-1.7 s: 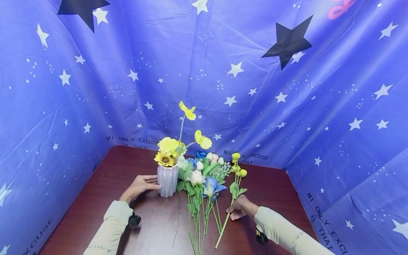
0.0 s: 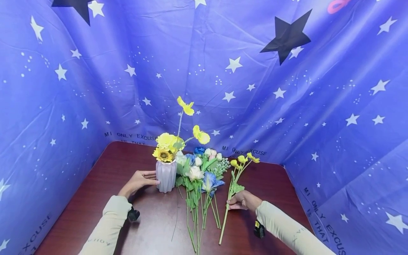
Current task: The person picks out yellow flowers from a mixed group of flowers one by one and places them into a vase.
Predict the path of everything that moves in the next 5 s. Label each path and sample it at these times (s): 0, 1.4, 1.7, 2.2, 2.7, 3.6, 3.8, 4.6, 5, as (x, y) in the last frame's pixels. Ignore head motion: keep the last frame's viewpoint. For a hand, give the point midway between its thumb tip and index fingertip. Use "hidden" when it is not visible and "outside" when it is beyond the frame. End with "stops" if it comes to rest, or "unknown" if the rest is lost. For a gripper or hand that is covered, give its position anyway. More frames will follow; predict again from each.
yellow poppy stem with three blooms: (235, 184) (237, 164) (236, 152) (235, 129) (228, 116) (223, 109) (219, 111) (209, 114) (207, 114)
right hand: (234, 205) (237, 186) (235, 174) (229, 151) (217, 135) (207, 129) (202, 131) (195, 134) (194, 134)

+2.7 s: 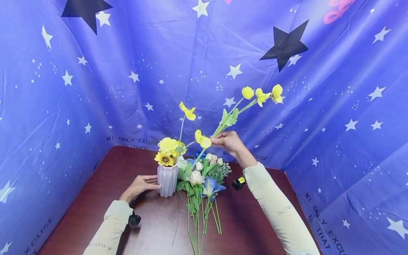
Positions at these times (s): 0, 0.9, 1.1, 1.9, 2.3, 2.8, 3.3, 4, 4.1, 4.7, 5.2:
yellow poppy stem with three blooms: (228, 120) (224, 114) (220, 115) (210, 119) (208, 119) (206, 118) (201, 122) (194, 125) (195, 124) (193, 126) (188, 130)
right hand: (218, 139) (208, 133) (203, 135) (196, 138) stops

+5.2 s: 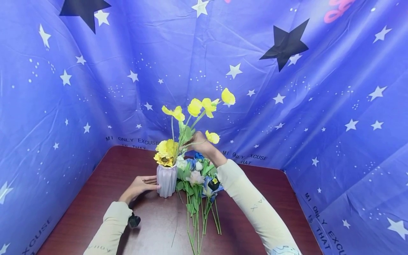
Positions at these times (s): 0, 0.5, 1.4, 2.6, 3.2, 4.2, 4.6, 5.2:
yellow poppy stem with three blooms: (188, 130) (185, 134) (185, 136) (183, 140) stops
right hand: (186, 149) (189, 152) (188, 153) (188, 155) (185, 156) (186, 164) (186, 178) (183, 192)

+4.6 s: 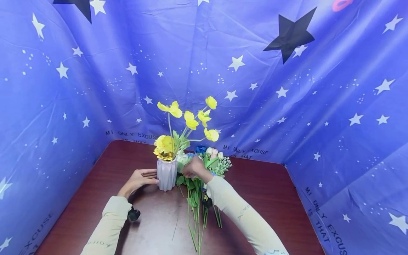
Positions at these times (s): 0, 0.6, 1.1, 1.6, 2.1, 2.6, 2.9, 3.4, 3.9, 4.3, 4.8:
yellow carnation: hidden hidden hidden hidden hidden hidden hidden (184, 170) (186, 169) (189, 166) (194, 159)
right hand: (186, 173) (184, 187) (185, 189) (184, 191) (184, 189) (184, 184) (187, 181) (189, 184) (193, 188) (196, 186) (203, 178)

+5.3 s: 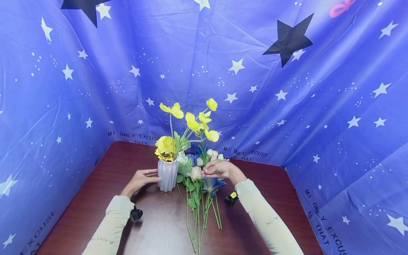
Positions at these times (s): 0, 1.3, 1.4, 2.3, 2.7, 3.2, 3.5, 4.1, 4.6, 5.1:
yellow carnation: (203, 152) (218, 122) (219, 119) (224, 118) (223, 119) (215, 120) (212, 119) stops
right hand: (210, 171) (213, 140) (213, 138) (217, 130) (215, 130) (209, 132) (206, 133) (203, 133) stops

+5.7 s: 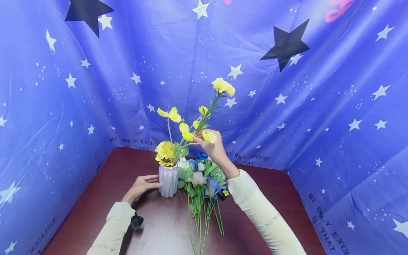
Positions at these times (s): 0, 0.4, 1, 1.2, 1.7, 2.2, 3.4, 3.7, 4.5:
yellow carnation: (204, 120) (199, 124) (196, 129) (195, 129) (203, 130) (204, 133) (196, 135) stops
right hand: (198, 137) (196, 140) (191, 140) (191, 138) (196, 138) (194, 144) (184, 155) (184, 156) (191, 145)

